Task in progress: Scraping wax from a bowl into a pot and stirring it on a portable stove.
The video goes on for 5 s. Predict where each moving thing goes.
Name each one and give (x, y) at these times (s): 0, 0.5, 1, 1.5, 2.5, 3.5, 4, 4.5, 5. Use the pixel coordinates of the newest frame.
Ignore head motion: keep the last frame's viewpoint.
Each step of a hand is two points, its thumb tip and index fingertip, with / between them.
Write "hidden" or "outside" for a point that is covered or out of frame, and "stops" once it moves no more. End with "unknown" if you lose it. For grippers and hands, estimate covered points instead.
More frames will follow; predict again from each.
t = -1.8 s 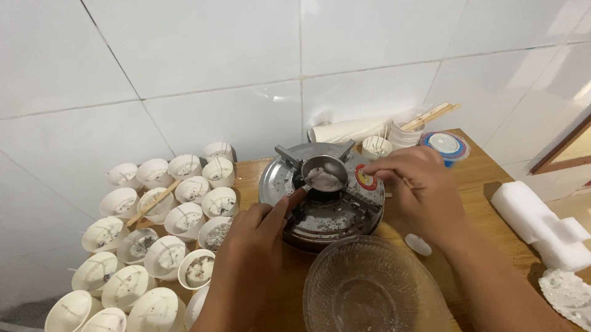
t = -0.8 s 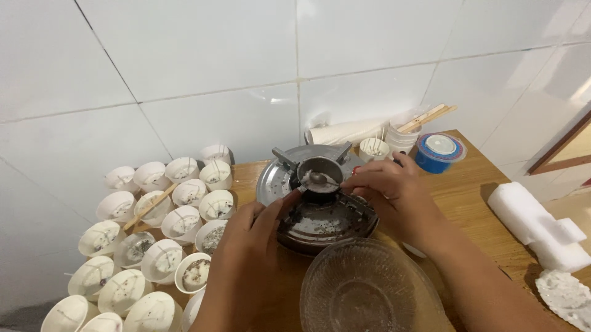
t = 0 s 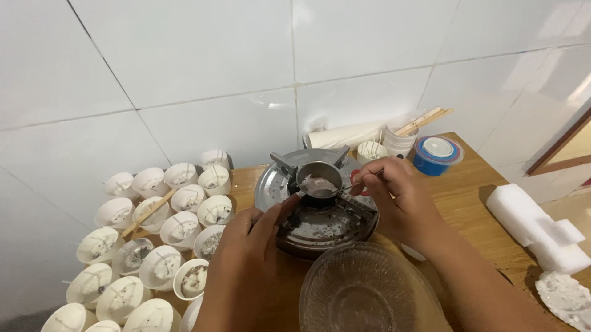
small metal spoon: (348, 188) (339, 189) (335, 191) (341, 189) (352, 174) (352, 182) (349, 179) stops
left hand: (274, 236)/(286, 199) (316, 261)/(294, 194) (307, 259)/(294, 195) (300, 255)/(292, 201) (308, 258)/(295, 194) (296, 248)/(294, 196) (314, 258)/(293, 193) (275, 234)/(287, 196) (310, 257)/(293, 195)
right hand: (369, 175)/(359, 185) (355, 188)/(344, 191) (350, 191)/(338, 194) (354, 186)/(344, 192) (376, 174)/(362, 177) (361, 172)/(350, 181) (369, 169)/(352, 177) (371, 170)/(355, 173) (373, 171)/(357, 173)

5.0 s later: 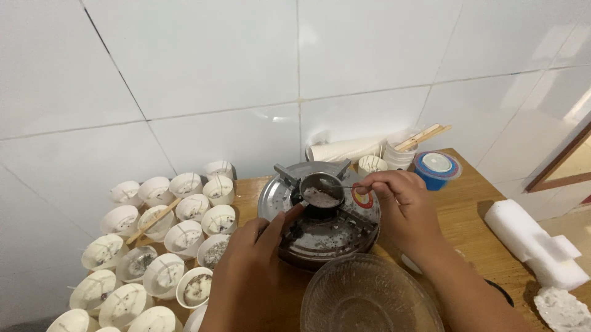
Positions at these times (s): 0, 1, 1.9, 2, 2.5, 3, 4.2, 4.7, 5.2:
left hand: (315, 266)/(299, 205) (297, 263)/(297, 205) (277, 246)/(284, 210) (275, 248)/(283, 211) (281, 248)/(285, 210) (274, 246)/(283, 209) (278, 247)/(285, 210) (277, 252)/(284, 210) (267, 255)/(283, 209)
right hand: (376, 183)/(360, 185) (374, 185)/(362, 192) (361, 195)/(369, 199) (363, 194)/(369, 201) (371, 190)/(359, 198) (374, 187)/(360, 194) (362, 197)/(349, 201) (371, 187)/(365, 184) (369, 184)/(357, 191)

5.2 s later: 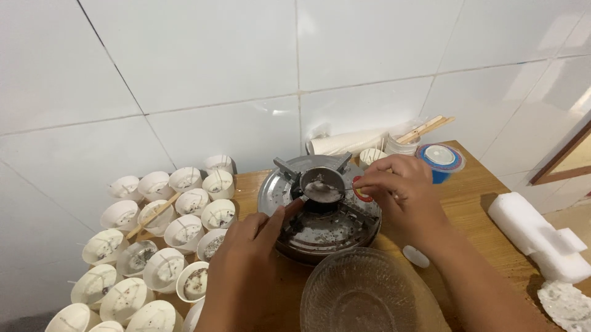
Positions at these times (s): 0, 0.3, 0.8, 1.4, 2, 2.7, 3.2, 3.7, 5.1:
left hand: (264, 253)/(279, 205) (285, 255)/(281, 204) (297, 265)/(282, 206) (271, 242)/(283, 206) (276, 250)/(284, 206) (313, 269)/(298, 202) (275, 246)/(286, 207) (289, 254)/(297, 199) (281, 249)/(286, 204)
right hand: (368, 179)/(356, 186) (366, 184)/(356, 187) (370, 183)/(361, 185) (374, 172)/(363, 172) (373, 185)/(368, 180) (365, 191)/(374, 193) (365, 191)/(375, 194) (359, 192)/(369, 198) (349, 197)/(356, 195)

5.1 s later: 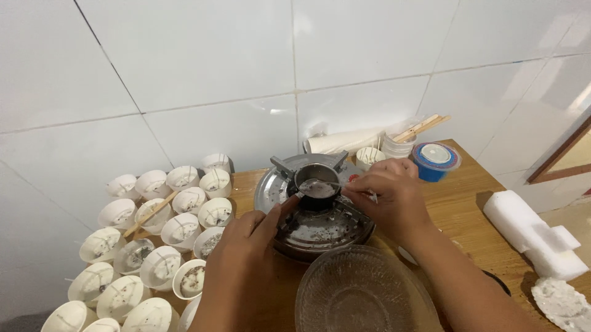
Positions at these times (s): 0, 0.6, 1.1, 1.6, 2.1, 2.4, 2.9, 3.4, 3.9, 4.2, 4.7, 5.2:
small metal spoon: (341, 185) (342, 180) (333, 178) (326, 172) (323, 166) (323, 155) (330, 160) (326, 166) (328, 163) (338, 156) stops
left hand: (276, 246)/(281, 202) (287, 259)/(290, 197) (265, 241)/(289, 201) (267, 234)/(278, 202) (267, 236)/(278, 202) (267, 237)/(277, 203) (268, 239)/(279, 202) (265, 239)/(280, 203) (269, 231)/(279, 198) (268, 234)/(278, 201) (260, 241)/(278, 198) (264, 236)/(277, 197)
right hand: (344, 195)/(350, 193) (356, 182)/(351, 175) (348, 181)/(337, 178) (337, 167)/(328, 174) (335, 162)/(325, 168) (339, 162)/(328, 160) (343, 158)/(337, 161) (333, 167)/(334, 171) (332, 161)/(335, 165) (343, 141)/(343, 152) (342, 149)/(338, 156) (344, 148)/(352, 163)

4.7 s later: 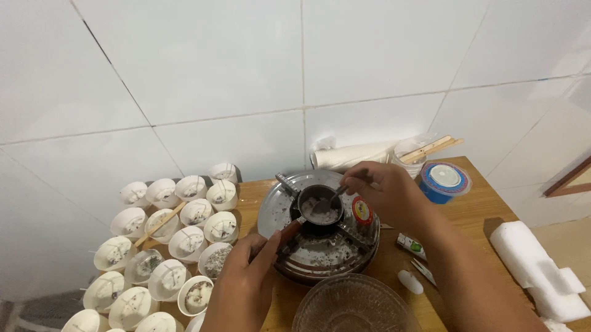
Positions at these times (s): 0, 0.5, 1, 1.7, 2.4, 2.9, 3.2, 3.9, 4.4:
left hand: (261, 269)/(280, 230) (265, 264)/(279, 229) (267, 265)/(279, 230) (271, 262)/(280, 229) (267, 263)/(278, 229) (265, 270)/(278, 229) (269, 265)/(278, 229) (273, 267)/(281, 230) (268, 266)/(278, 229)
right hand: (346, 181)/(342, 187) (349, 181)/(356, 195) (354, 180)/(358, 190) (346, 194)/(353, 198) (347, 194)/(362, 206) (346, 196)/(340, 201) (356, 195)/(347, 199) (364, 188)/(355, 187) (355, 197)/(353, 199)

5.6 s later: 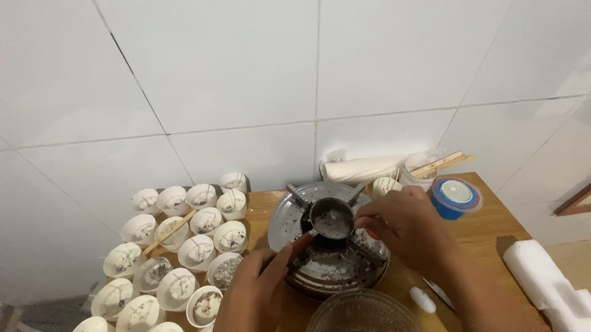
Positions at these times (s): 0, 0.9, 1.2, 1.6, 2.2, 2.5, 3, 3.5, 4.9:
small metal spoon: (352, 222) (361, 220) (362, 214) (357, 215) (357, 212) (357, 215) (363, 213) (355, 217) (352, 214)
left hand: (288, 278)/(292, 240) (288, 279)/(292, 239) (281, 279)/(292, 239) (289, 272)/(293, 239) (294, 271)/(286, 242) (287, 243)/(289, 271) (285, 243)/(285, 275) (291, 284)/(287, 241) (288, 245)/(289, 270)
right hand: (358, 220)/(361, 227) (370, 208)/(366, 214) (375, 200)/(370, 209) (366, 204)/(362, 210) (378, 196)/(368, 209) (375, 201)/(366, 208) (386, 193)/(376, 206) (372, 202)/(361, 212) (363, 209)/(362, 213)

